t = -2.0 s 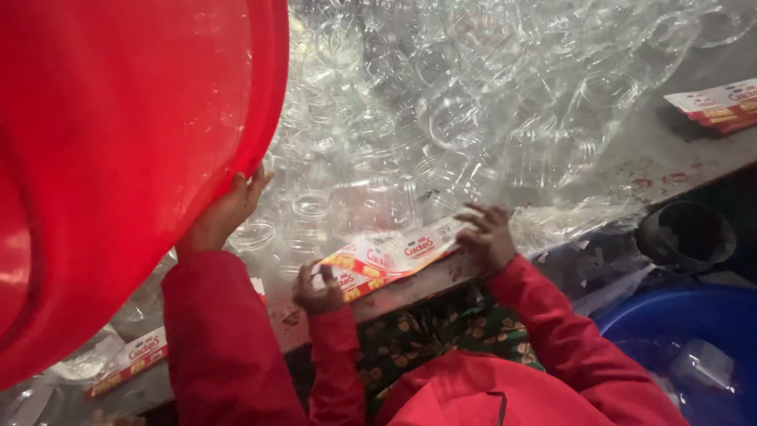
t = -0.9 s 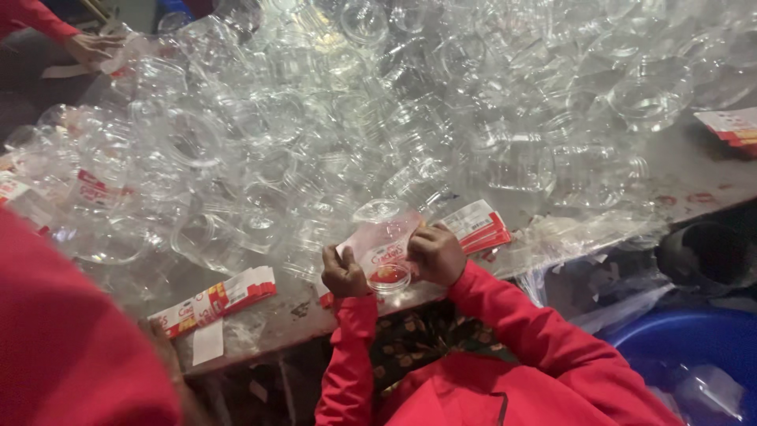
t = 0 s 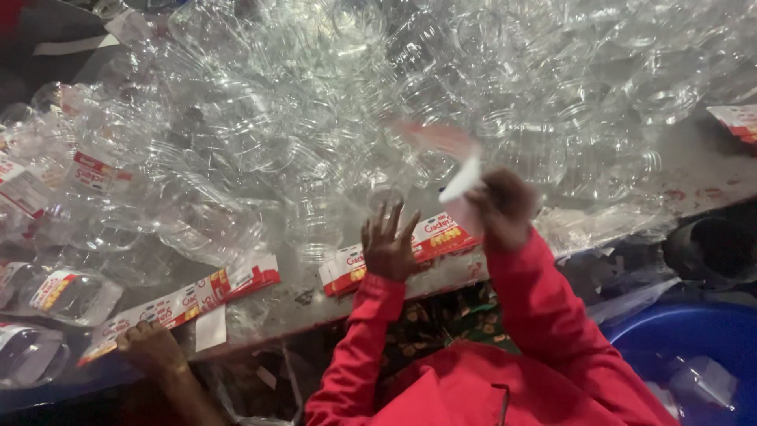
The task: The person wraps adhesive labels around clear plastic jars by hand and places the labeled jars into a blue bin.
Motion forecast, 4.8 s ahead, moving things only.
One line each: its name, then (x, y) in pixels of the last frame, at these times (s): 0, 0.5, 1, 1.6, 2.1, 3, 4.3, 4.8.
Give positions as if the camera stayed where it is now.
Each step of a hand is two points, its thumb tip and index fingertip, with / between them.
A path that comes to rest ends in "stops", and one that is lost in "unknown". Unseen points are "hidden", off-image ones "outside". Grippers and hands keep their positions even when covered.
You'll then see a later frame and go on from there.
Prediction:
red and white Crackers label: (457, 160) (447, 321) (444, 318) (450, 325) (458, 333) (390, 296) (388, 330) (452, 328)
left hand: (398, 229)/(402, 208) (433, 310)/(433, 294) (446, 302)/(439, 299) (441, 313)/(447, 309) (459, 339)/(456, 331) (367, 278)/(368, 264) (456, 326)/(450, 328) (444, 321)/(453, 324)
right hand: (475, 199)/(478, 186) (458, 299)/(447, 290) (459, 302)/(458, 286) (460, 311)/(449, 292) (458, 334)/(451, 298) (452, 325)/(461, 317) (462, 319)/(468, 318) (558, 290)/(558, 286)

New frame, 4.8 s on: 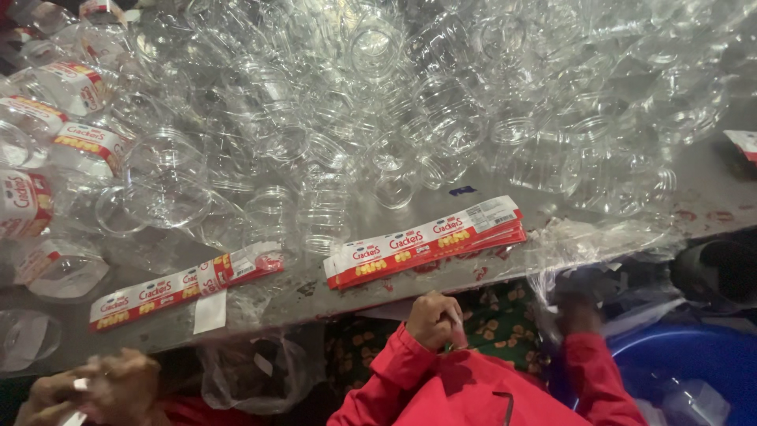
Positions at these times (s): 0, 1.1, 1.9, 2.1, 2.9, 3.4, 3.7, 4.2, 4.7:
red and white Crackers label: (455, 324) (506, 290) (429, 241) (435, 243) (472, 223) (536, 268) hidden hidden hidden
clear plastic jar: (393, 180) (422, 237) (429, 244) (433, 251) (458, 239) (518, 285) hidden hidden hidden
red and white Crackers label: (422, 240) (422, 240) (422, 240) (422, 240) (422, 240) (422, 240) (422, 240) (440, 242) (481, 246)
left hand: (448, 317)/(458, 321) (445, 255)/(420, 226) (400, 231)/(401, 235) (400, 243)/(392, 221) (452, 271)/(432, 265) (486, 295)/(476, 287) (423, 260)/(412, 235) (414, 260)/(413, 256) (397, 249)/(400, 249)
right hand: (562, 294)/(562, 291) (517, 277)/(506, 259) (455, 236)/(452, 214) (449, 249)/(444, 229) (477, 256)/(504, 239) (543, 293)/(554, 242) (608, 353)/(608, 319) (459, 254)/(453, 224) (550, 217)/(545, 218)

